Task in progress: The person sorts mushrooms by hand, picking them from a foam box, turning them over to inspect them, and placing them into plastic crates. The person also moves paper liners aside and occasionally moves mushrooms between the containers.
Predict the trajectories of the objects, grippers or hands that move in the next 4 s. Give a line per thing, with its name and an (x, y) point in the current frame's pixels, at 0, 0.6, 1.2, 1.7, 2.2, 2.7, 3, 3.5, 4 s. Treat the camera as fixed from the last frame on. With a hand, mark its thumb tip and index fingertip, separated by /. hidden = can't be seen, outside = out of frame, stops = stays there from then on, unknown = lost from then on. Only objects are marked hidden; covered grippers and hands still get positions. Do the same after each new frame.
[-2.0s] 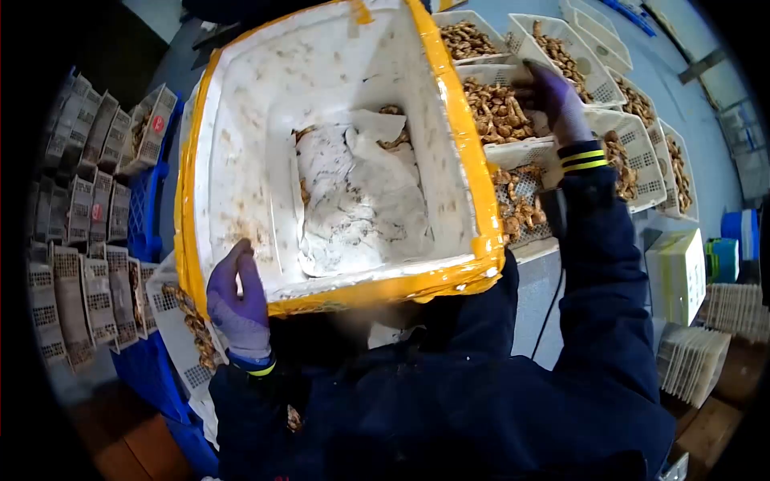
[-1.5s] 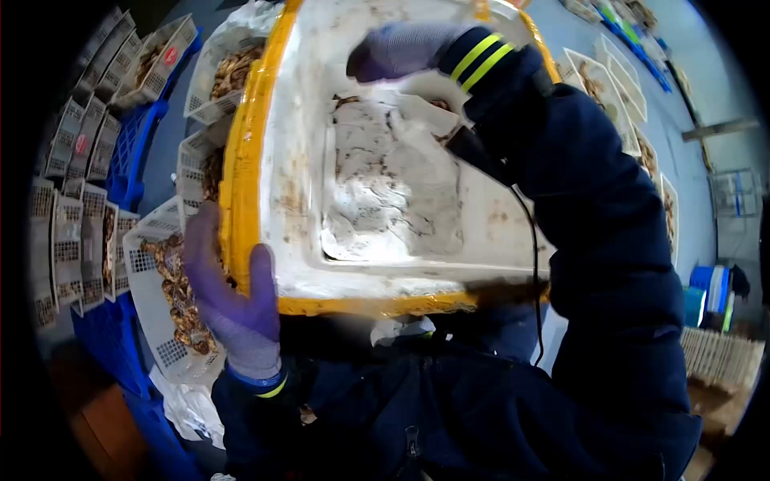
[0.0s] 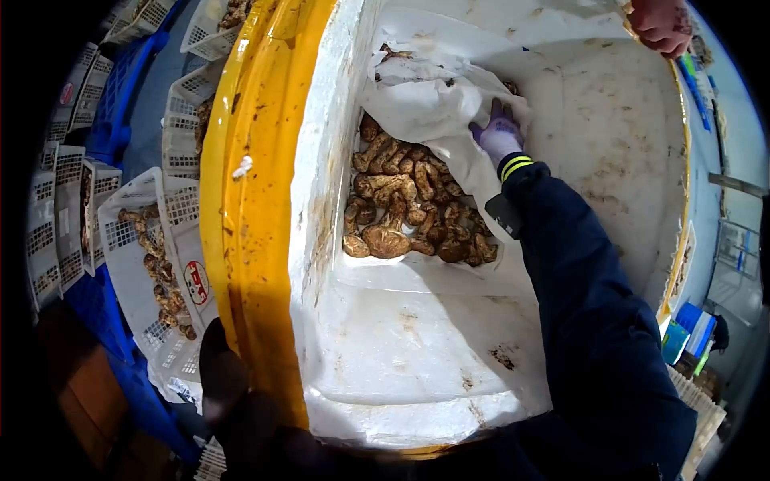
white paper liner: (439, 118) (462, 99) (631, 315) hidden hidden outside (172, 453) (191, 479) outside
left hand: (300, 427)/(272, 384) (270, 430)/(245, 374) outside outside unknown
right hand: (470, 126)/(493, 102) (530, 93)/(532, 89) (699, 291)/(697, 265) unknown

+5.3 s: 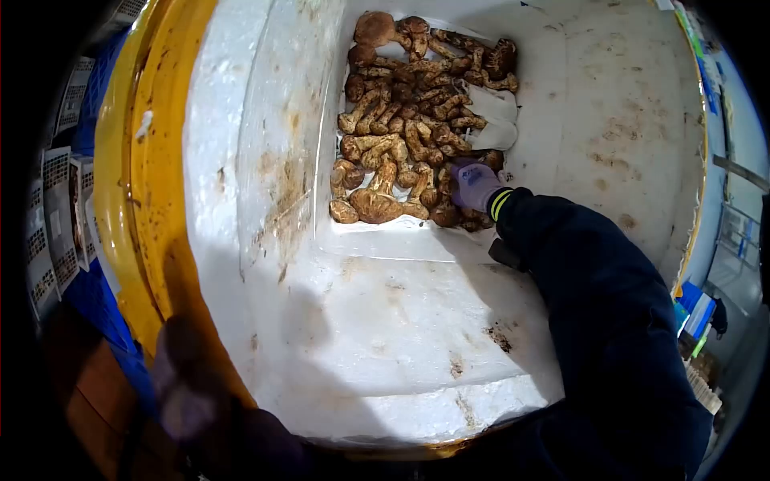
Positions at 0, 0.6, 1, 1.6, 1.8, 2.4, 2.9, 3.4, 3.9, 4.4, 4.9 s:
broad-capped brown mushroom: hidden hidden hidden hidden hidden hidden hidden (509, 214) outside outside (683, 311)
long-stemmed small-capped mushroom: hidden hidden hidden hidden hidden hidden hidden (729, 334) outside hidden hidden
left hand: (217, 398)/(184, 337) (249, 411)/(208, 350) (265, 422)/(219, 365) (236, 410)/(206, 354) (230, 407)/(204, 352) (213, 398)/(200, 347) (215, 387)/(210, 339) outside outside outside (579, 457)/(597, 427)
right hand: (455, 189)/(454, 171) (431, 182)/(425, 164) (421, 182)/(422, 162) (427, 181)/(415, 162) (426, 183)/(416, 165) (420, 172)/(417, 158) (430, 152)/(426, 146) unknown

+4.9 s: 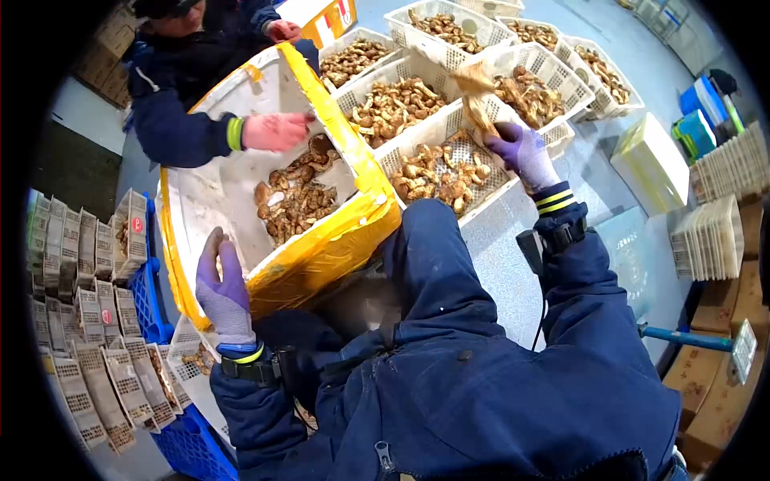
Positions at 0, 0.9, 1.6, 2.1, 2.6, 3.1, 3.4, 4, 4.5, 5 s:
broad-capped brown mushroom: (478, 99) (461, 151) hidden hidden hidden hidden hidden hidden hidden hidden
long-stemmed small-capped mushroom: hidden hidden (263, 302) (271, 253) (257, 266) (266, 259) (273, 250) (279, 239) (275, 243) (290, 230)
left hand: (225, 245)/(219, 231) (240, 241)/(235, 230) (235, 301)/(278, 275) (258, 287)/(271, 261) (274, 290)/(274, 269) (227, 283)/(260, 268) (218, 284)/(255, 267) (222, 278)/(257, 264) stops
right hand: (486, 142)/(487, 138) (462, 105)/(443, 101) (268, 270)/(223, 250) (306, 292)/(307, 289) (294, 305)/(297, 282) (307, 277)/(293, 295) (321, 265)/(297, 290) (314, 275)/(317, 280) (323, 262)/(317, 285) (353, 234)/(326, 281)

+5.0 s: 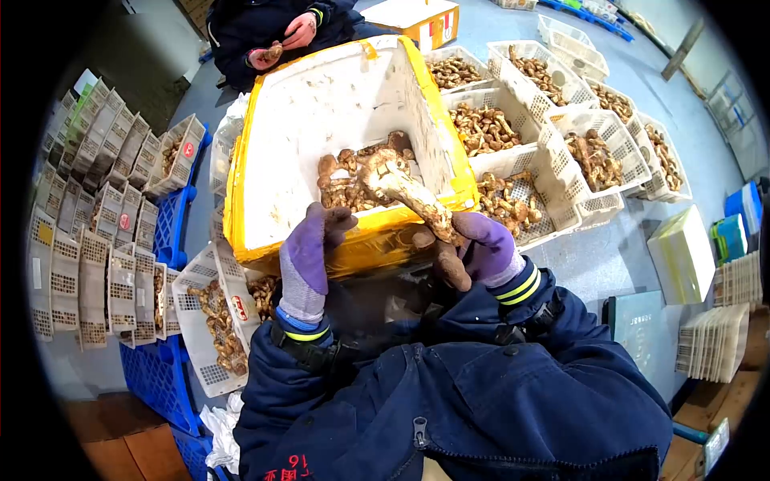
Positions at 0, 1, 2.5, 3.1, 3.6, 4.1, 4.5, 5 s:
long-stemmed small-capped mushroom: (407, 192) (489, 154) hidden hidden hidden hidden hidden hidden
open-capped mushroom with pale stem: hidden hidden (483, 110) (381, 159) (362, 180) (374, 176) (369, 177) (529, 129)
left hand: (312, 207)/(341, 213) (278, 209)/(280, 208) (277, 211)/(278, 210) (368, 170)/(407, 178) (376, 232)/(387, 217) (363, 198)/(395, 198) (375, 213)/(397, 204) (248, 210)/(261, 218)
right hand: (462, 215)/(421, 247) (500, 162)/(494, 169) (500, 130)/(488, 140) (405, 226)/(394, 209) (397, 239)/(385, 253) (396, 244)/(391, 253) (399, 236)/(400, 262) (532, 146)/(525, 155)

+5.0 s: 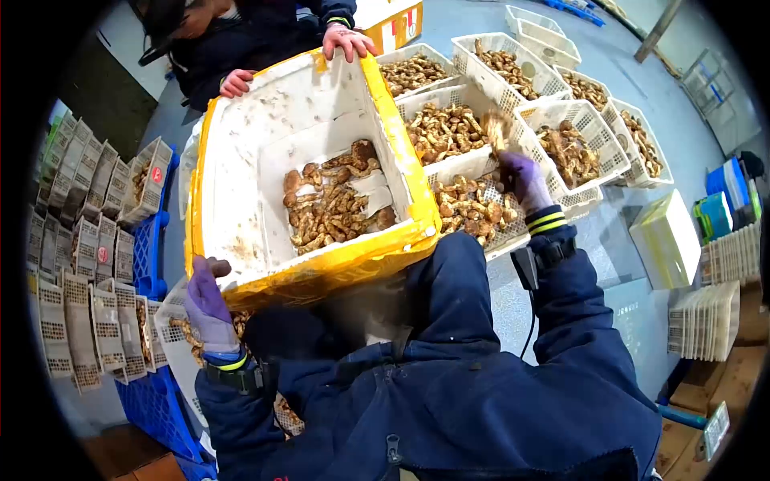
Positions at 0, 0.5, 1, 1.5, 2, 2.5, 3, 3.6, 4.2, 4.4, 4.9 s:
open-capped mushroom with pale stem: (497, 135) (461, 140) hidden hidden hidden hidden hidden hidden hidden hidden hidden
large thick-stemmed mushroom: (325, 274) (325, 274) (325, 274) (325, 274) (325, 274) (325, 274) (326, 275) (330, 273) (324, 270) (290, 231) (211, 177)
left hand: (204, 261)/(219, 264) (232, 254)/(234, 247) (230, 255)/(230, 244) (197, 271)/(193, 255) (203, 259)/(200, 247) (203, 262)/(199, 250) (205, 262)/(199, 250) (202, 269)/(198, 256) (198, 270)/(197, 258) (197, 270)/(195, 254) (220, 276)/(211, 243)
right hand: (501, 154)/(493, 164) (464, 132)/(464, 138) (349, 55)/(342, 52) (281, 222)/(285, 222) (331, 262)/(316, 265) (329, 262)/(318, 266) (332, 265)/(320, 267) (332, 263)/(325, 264) (329, 255)/(324, 258) (305, 227)/(304, 218) (241, 157)/(215, 179)

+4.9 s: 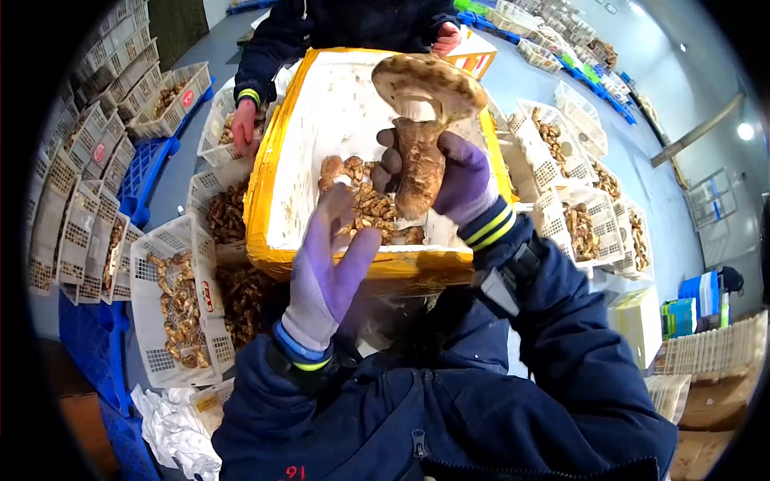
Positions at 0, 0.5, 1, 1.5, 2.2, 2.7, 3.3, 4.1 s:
large thick-stemmed mushroom: (423, 130) (504, 176) (512, 200) (507, 276) (450, 266) (621, 224) (515, 251) hidden
left hand: (374, 233)/(346, 191) (440, 258)/(442, 255) (459, 286)/(450, 266) (501, 259)/(474, 181) (359, 193)/(394, 185) (407, 214)/(401, 197) (384, 215)/(370, 207) (391, 221)/(384, 203)
right hand: (453, 132)/(387, 130) (513, 226)/(446, 188) (495, 271)/(485, 223) (475, 321)/(464, 286) (479, 294)/(443, 309) (590, 240)/(588, 220) (521, 261)/(526, 262) (545, 139)/(540, 128)

